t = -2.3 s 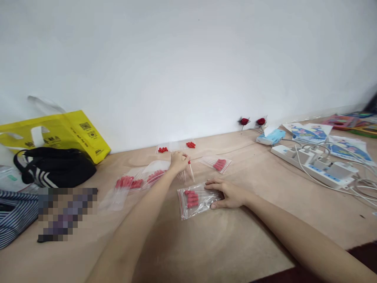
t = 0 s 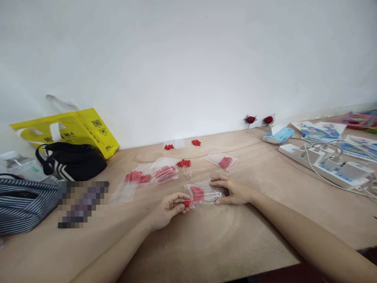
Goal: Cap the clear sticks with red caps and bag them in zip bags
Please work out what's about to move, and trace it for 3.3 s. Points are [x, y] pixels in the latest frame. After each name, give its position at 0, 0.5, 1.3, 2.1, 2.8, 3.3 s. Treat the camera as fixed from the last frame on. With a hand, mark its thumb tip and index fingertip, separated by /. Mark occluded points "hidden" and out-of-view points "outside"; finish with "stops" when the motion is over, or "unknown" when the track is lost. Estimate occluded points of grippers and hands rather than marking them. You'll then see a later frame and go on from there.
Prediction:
clear zip bag of red-capped sticks: [204, 193] [204, 193] [201, 194] [203, 196] [219, 165] [219, 166]
empty clear zip bag: [162, 164] [162, 164] [162, 164] [162, 163] [160, 163] [189, 196]
left hand: [189, 206]/[191, 201] [190, 205]/[188, 203] [188, 206]/[186, 202] [159, 167]/[164, 164] [155, 165]/[160, 162] [195, 210]/[197, 208]
right hand: [218, 207]/[209, 185] [219, 209]/[209, 185] [218, 208]/[208, 187] [199, 187]/[201, 188] [224, 164]/[220, 158] [221, 167]/[226, 157]

